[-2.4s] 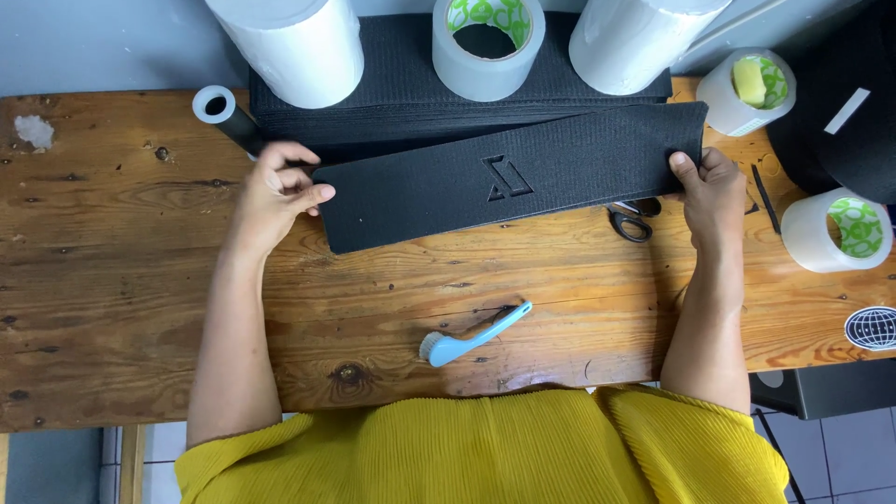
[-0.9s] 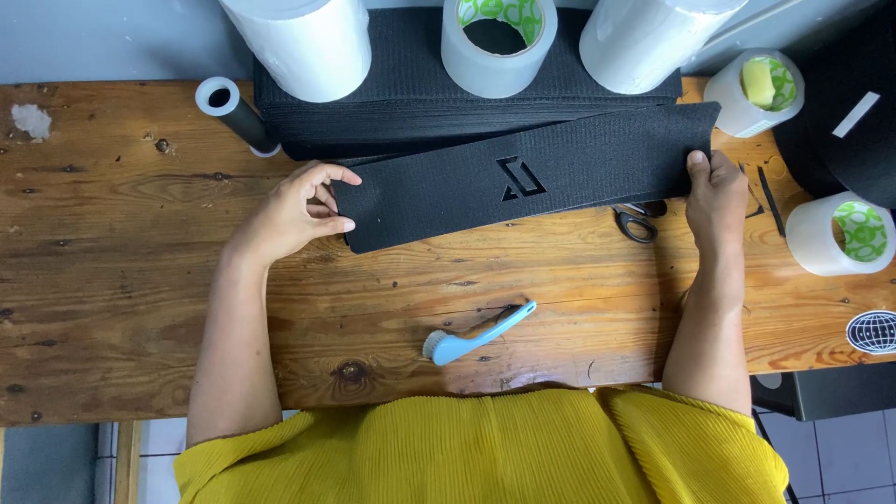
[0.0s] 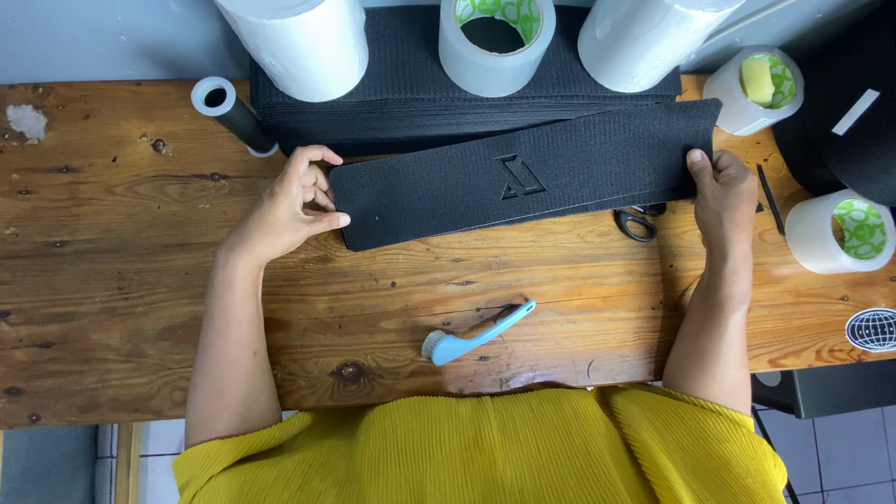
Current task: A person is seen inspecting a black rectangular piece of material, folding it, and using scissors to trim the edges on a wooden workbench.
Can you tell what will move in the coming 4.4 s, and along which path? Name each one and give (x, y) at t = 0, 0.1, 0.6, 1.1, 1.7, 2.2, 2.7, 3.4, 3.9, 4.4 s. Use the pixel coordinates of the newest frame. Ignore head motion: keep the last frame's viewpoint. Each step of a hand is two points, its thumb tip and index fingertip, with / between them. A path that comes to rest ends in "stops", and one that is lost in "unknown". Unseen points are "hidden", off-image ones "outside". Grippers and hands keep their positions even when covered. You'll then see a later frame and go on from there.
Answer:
black strips with cut-out logo: (522, 176) (522, 177) (485, 179) (406, 213) (403, 214) (382, 211) (392, 200) (383, 229) stops
left hand: (346, 223)/(340, 164) (345, 223)/(338, 163) (299, 212)/(290, 193) (228, 235)/(221, 228) (227, 234)/(219, 226) (205, 225)/(193, 217) (207, 193)/(194, 201) (201, 239)/(178, 227) (556, 181)/(547, 174) (551, 180)/(547, 181)
right hand: (695, 150)/(703, 183) (694, 151)/(696, 178) (661, 177)/(687, 188) (573, 218)/(601, 218) (578, 220)/(597, 217) (563, 215)/(584, 217) (580, 207)/(590, 210) (553, 234)/(568, 236) (549, 239)/(546, 230) (556, 243)/(552, 237)

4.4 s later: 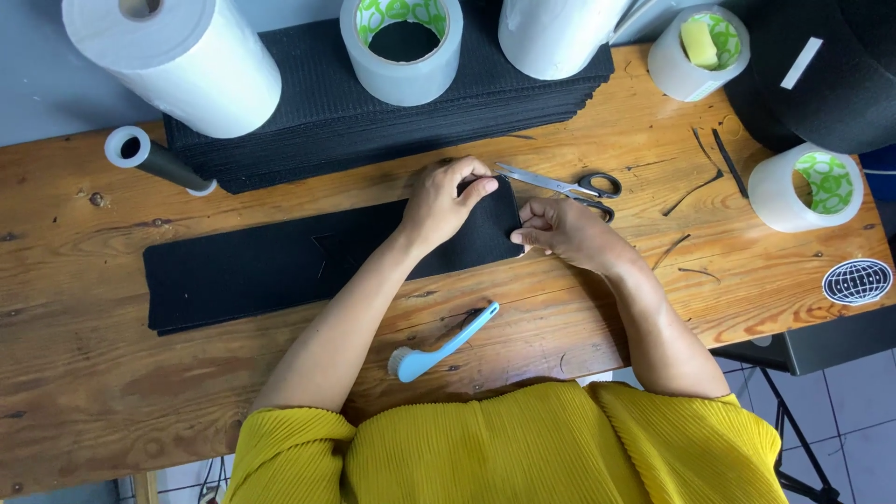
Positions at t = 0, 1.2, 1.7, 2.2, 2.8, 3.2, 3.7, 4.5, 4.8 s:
right hand: (513, 240)/(510, 234) (512, 240)/(514, 242) (515, 234)/(514, 238) (510, 238)/(513, 239) (518, 228)/(514, 235) (518, 232)/(516, 235) (520, 230)/(518, 235) (515, 234)/(514, 236) (507, 216)/(511, 226)

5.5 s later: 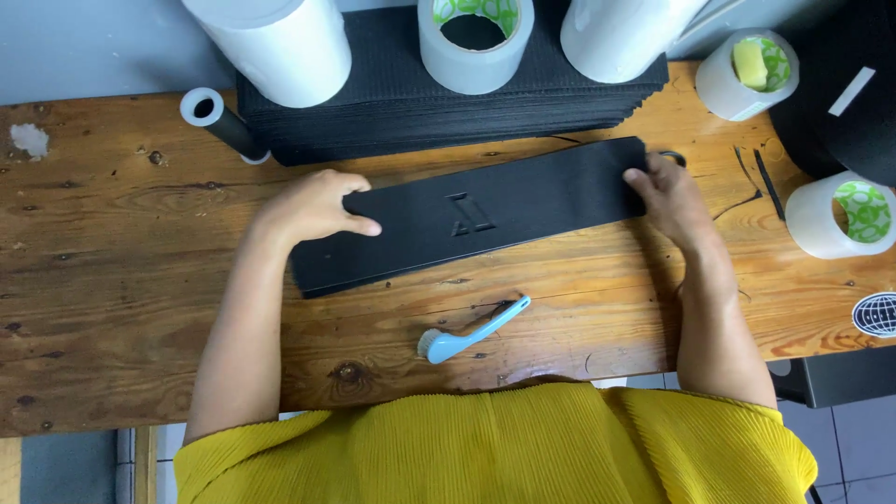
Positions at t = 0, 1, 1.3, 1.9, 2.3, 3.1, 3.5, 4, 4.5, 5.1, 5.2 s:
black strips with cut-out logo: (470, 216) (483, 192) (482, 206) (477, 202) (475, 200) (465, 202) (462, 206) (464, 204) (472, 200) stops
left hand: (376, 228)/(369, 193) (302, 210)/(286, 200) (299, 225)/(286, 203) (289, 218)/(276, 233) (289, 215)/(277, 227) (280, 215)/(262, 232) (277, 213)/(258, 230) (278, 214)/(259, 229) (287, 214)/(272, 221) stops
right hand: (626, 174)/(628, 178) (662, 168)/(672, 187) (657, 181)/(649, 178) (654, 189)/(653, 185) (650, 189)/(647, 189) (647, 194)/(652, 175) (647, 198)/(641, 190) (664, 193)/(654, 182) (672, 182)/(672, 173) stops

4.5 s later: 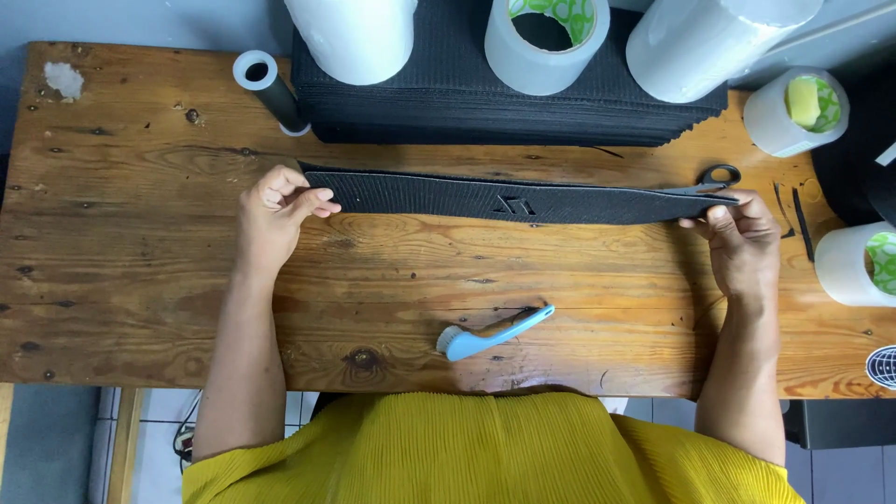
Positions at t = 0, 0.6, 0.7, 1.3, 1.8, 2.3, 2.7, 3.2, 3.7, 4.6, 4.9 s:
black strips with cut-out logo: (514, 202) (515, 205) (512, 205) (512, 207) (509, 202) (509, 201) (489, 194) (473, 192) (454, 203) (429, 222) (426, 226)
left hand: (325, 191)/(310, 196) (328, 196)/(309, 195) (327, 193)/(307, 194) (317, 183)/(314, 179) (311, 178)/(310, 174) (314, 178)/(298, 202) (293, 175)/(277, 197) (272, 172)/(274, 172) (257, 166)/(240, 194) (253, 182)/(241, 180) (255, 188)/(238, 182)
right hand: (715, 209)/(716, 201) (714, 210)/(716, 206) (716, 212)/(717, 207) (719, 212)/(721, 214) (711, 207)/(714, 214) (711, 203)/(713, 208) (689, 191)/(696, 200) (676, 192)/(674, 195) (651, 202)/(662, 218) (607, 221)/(617, 234) (602, 222)/(613, 235)

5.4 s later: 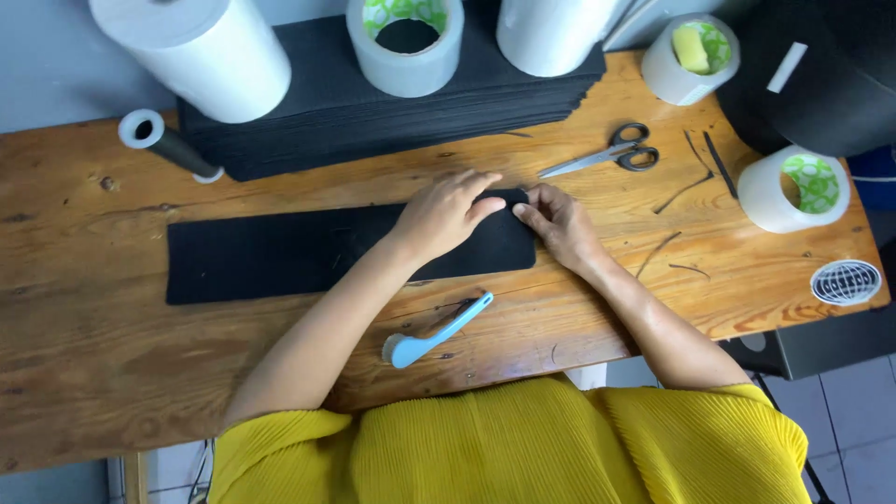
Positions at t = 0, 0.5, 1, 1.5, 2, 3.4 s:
black strips with cut-out logo: (350, 248) (348, 247) (343, 246) (341, 247) (341, 248) (327, 249)
black-handled scissors: (609, 154) (609, 154) (609, 154) (609, 154) (609, 154) (576, 179)
left hand: (503, 199)/(501, 172) (500, 201)/(487, 190) (489, 194)/(477, 188) (491, 199)/(476, 193) (489, 209)/(479, 191) (472, 196)/(462, 182)
right hand: (519, 211)/(523, 212) (509, 216)/(516, 218) (506, 261)/(524, 269) (513, 253)/(527, 266) (512, 253)/(528, 268) (606, 202)/(608, 175)

